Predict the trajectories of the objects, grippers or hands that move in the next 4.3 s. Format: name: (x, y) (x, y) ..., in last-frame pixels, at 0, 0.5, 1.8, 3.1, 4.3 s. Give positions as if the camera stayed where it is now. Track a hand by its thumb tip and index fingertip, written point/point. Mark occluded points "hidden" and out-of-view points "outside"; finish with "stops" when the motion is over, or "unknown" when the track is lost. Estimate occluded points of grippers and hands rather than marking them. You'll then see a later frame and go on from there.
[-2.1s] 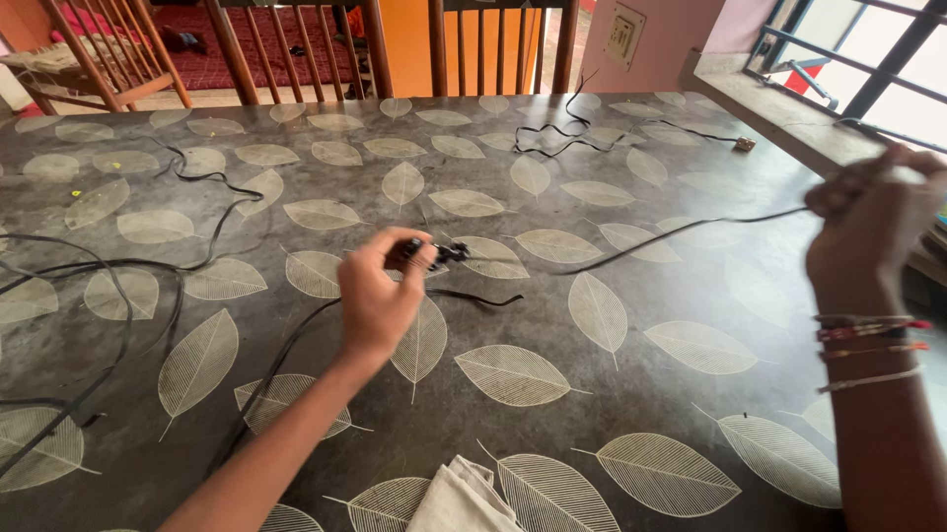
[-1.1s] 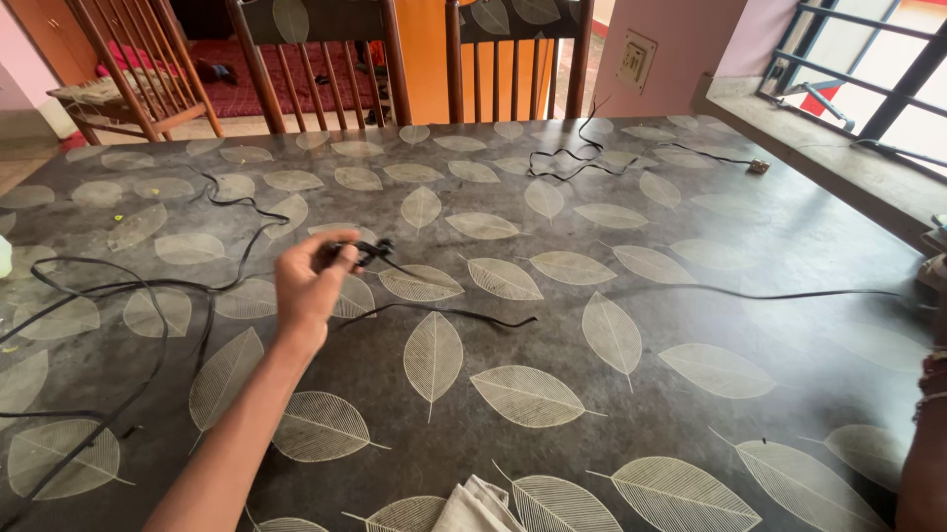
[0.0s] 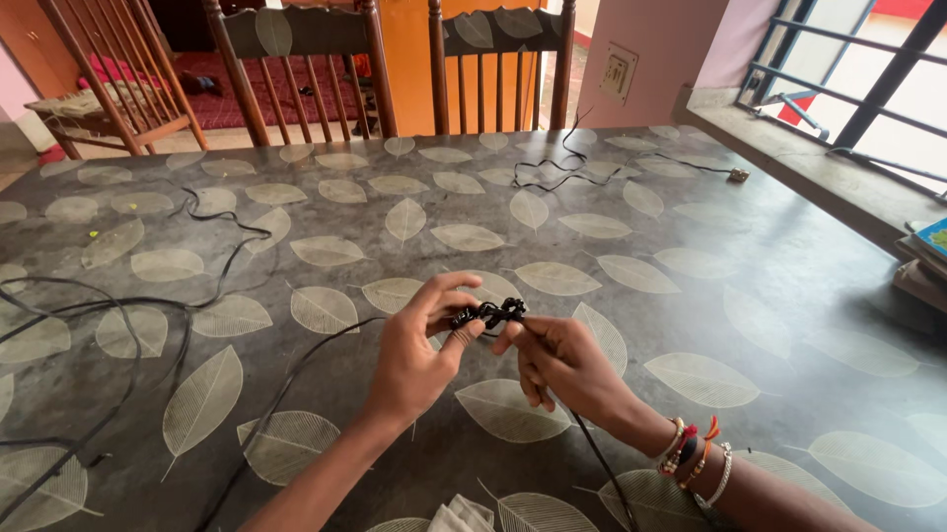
black cable with knotted bundle and clear plugs: (493, 313) (501, 325) (506, 348) (500, 342) (496, 353)
left hand: (481, 326)/(477, 286) (484, 334)/(486, 307) (475, 352)/(502, 336) (480, 350)/(488, 337) (502, 376)/(496, 356)
right hand: (512, 330)/(497, 354) (510, 334)/(493, 370) (503, 367)/(522, 398) (536, 321)/(534, 319) (522, 363)/(530, 393)

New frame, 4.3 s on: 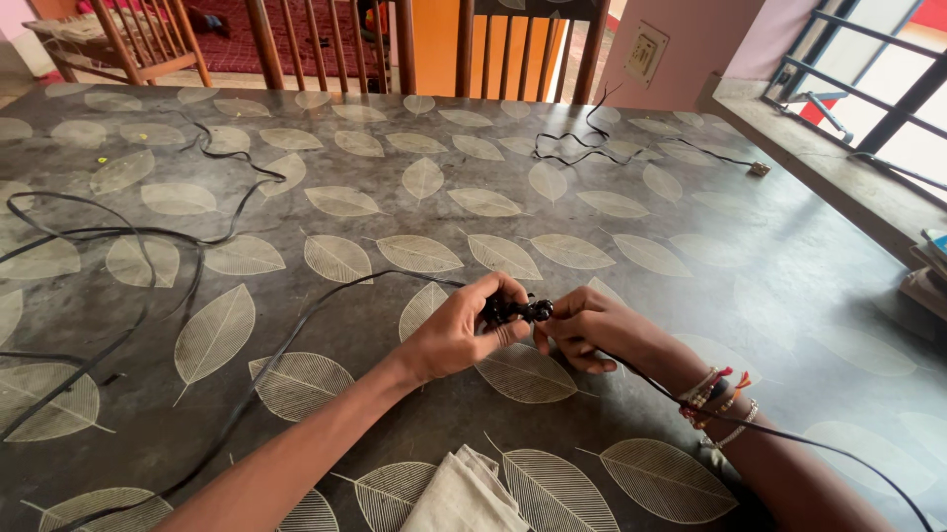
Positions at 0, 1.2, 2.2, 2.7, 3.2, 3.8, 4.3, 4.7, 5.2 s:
black cable with knotted bundle and clear plugs: (521, 310) (531, 326) (521, 309) (510, 291) (528, 314) (511, 286) (517, 284) stops
left hand: (527, 332)/(521, 313) (540, 336)/(525, 297) (514, 317)/(523, 304) (507, 294)/(516, 290) (520, 321)/(521, 308) (515, 287)/(508, 274) (513, 286)/(509, 276) stops
right hand: (544, 323)/(549, 352) (552, 271)/(551, 280) (529, 337)/(552, 358) (522, 307)/(513, 301) (539, 291)/(537, 309) (542, 316)/(525, 311) (527, 303)/(525, 308) stops

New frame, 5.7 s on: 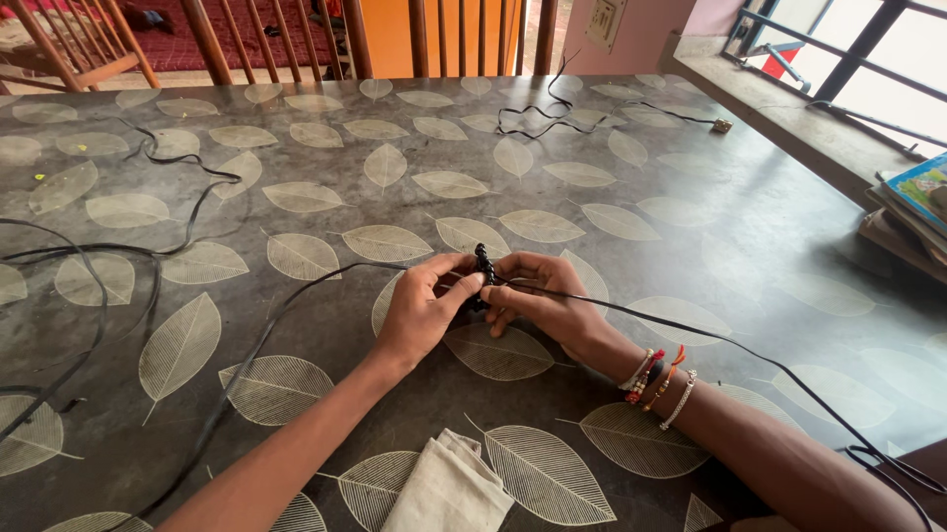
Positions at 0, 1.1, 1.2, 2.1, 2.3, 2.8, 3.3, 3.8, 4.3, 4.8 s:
black cable with knotted bundle and clear plugs: (484, 273) (467, 280) (461, 282) (305, 206) (326, 218) (399, 239) (422, 259) (455, 277) (464, 287) (465, 288)
left hand: (478, 277)/(480, 263) (468, 272)/(466, 276) (464, 268)/(459, 275) (294, 188)/(305, 198) (322, 201)/(327, 212) (403, 226)/(397, 233) (429, 248)/(424, 255) (460, 268)/(457, 272) (471, 278)/(464, 281) (469, 279)/(463, 278)
right hand: (494, 291)/(485, 281) (484, 286)/(473, 285) (486, 279)/(470, 285) (680, 151)/(657, 169) (652, 187)/(629, 200) (622, 327)/(628, 352) (668, 307)/(633, 284) (568, 282)/(561, 285) (505, 283)/(494, 293) (490, 303)/(479, 293)

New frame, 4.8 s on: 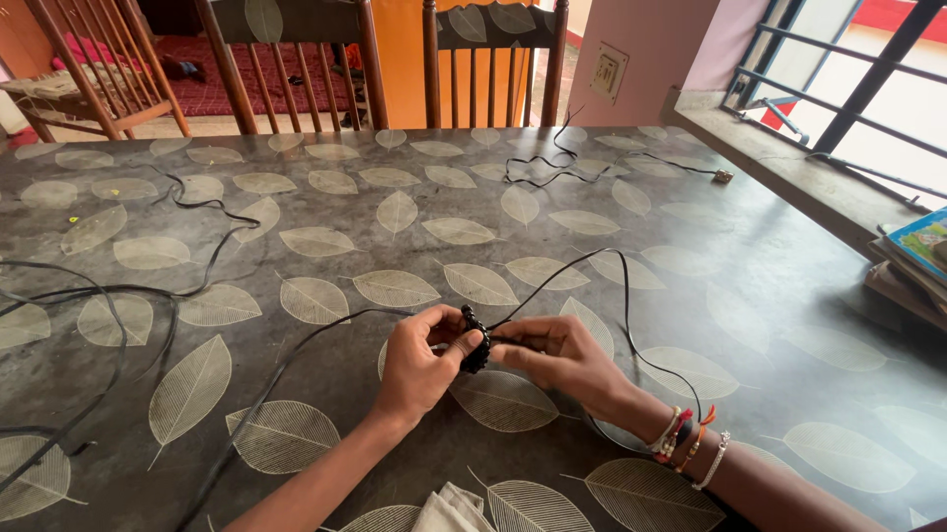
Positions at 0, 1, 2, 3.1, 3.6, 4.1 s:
black cable with knotted bundle and clear plugs: (476, 341) (490, 348) (486, 348) (501, 326) (481, 333) (484, 330)
left hand: (481, 332)/(475, 330) (486, 345)/(487, 341) (474, 340)/(486, 338) (505, 349)/(503, 317) (492, 353)/(494, 311) (499, 343)/(496, 311)
right hand: (501, 358)/(490, 346) (506, 359)/(499, 354) (514, 351)/(504, 345) (513, 340)/(512, 329) (493, 363)/(477, 339) (526, 323)/(515, 322)

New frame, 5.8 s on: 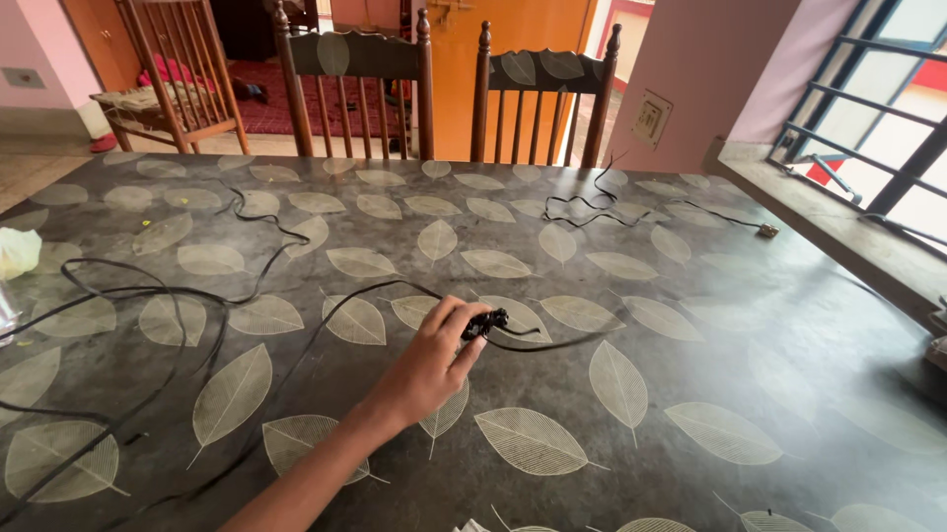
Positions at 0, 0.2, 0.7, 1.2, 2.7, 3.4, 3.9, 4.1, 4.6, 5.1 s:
black cable with knotted bundle and clear plugs: (487, 322) (484, 332) (519, 376) (528, 387) (486, 347) (522, 375) (516, 370) (544, 380) (536, 388) (547, 381)
long loose black cable: (315, 332) (315, 332) (337, 338) (316, 204) (329, 340) stops
left hand: (484, 340)/(488, 313) (485, 347)/(492, 320) (490, 391)/(524, 360) (505, 406)/(543, 375) (466, 348)/(478, 339) (513, 386)/(519, 369) (514, 370)/(521, 354) (534, 391)/(539, 374) (545, 399)/(532, 394) (549, 396)/(548, 377)
right hand: (851, 256)/(910, 232) (737, 251)/(783, 189) (466, 335)/(470, 348) (419, 203)/(414, 222) (584, 347)/(584, 375) (621, 259)/(614, 287) (582, 292)/(575, 323) (600, 217)/(594, 241) (533, 243)/(531, 259) (604, 234)/(602, 246)

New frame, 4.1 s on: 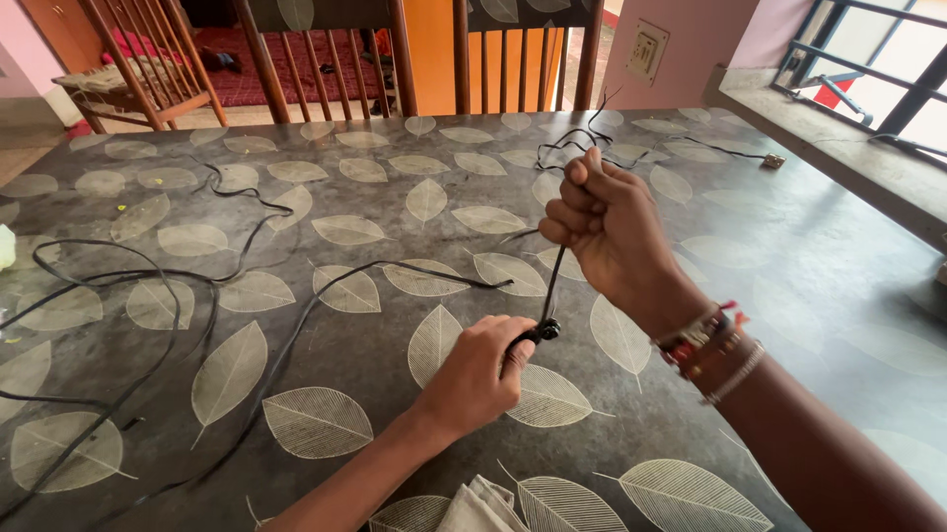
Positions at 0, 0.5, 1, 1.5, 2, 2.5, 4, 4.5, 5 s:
black cable with knotted bundle and clear plugs: (539, 332) (532, 341) (543, 333) (541, 342) (534, 343) (515, 340) (528, 344) (525, 353) (537, 344)
left hand: (529, 344)/(534, 326) (541, 351)/(528, 348) (544, 348)/(543, 329) (544, 356)/(540, 337) (545, 359)/(541, 346) (526, 349)/(521, 337) (524, 347)/(530, 329) (527, 352)/(540, 333) (523, 343)/(545, 318)
right hand: (588, 155)/(582, 182) (518, 190)/(517, 208) (594, 175)/(592, 188) (579, 193)/(571, 218) (587, 189)/(578, 212) (558, 218)/(544, 248) (546, 342)/(536, 343) (556, 342)/(545, 337) (570, 329)/(559, 311)

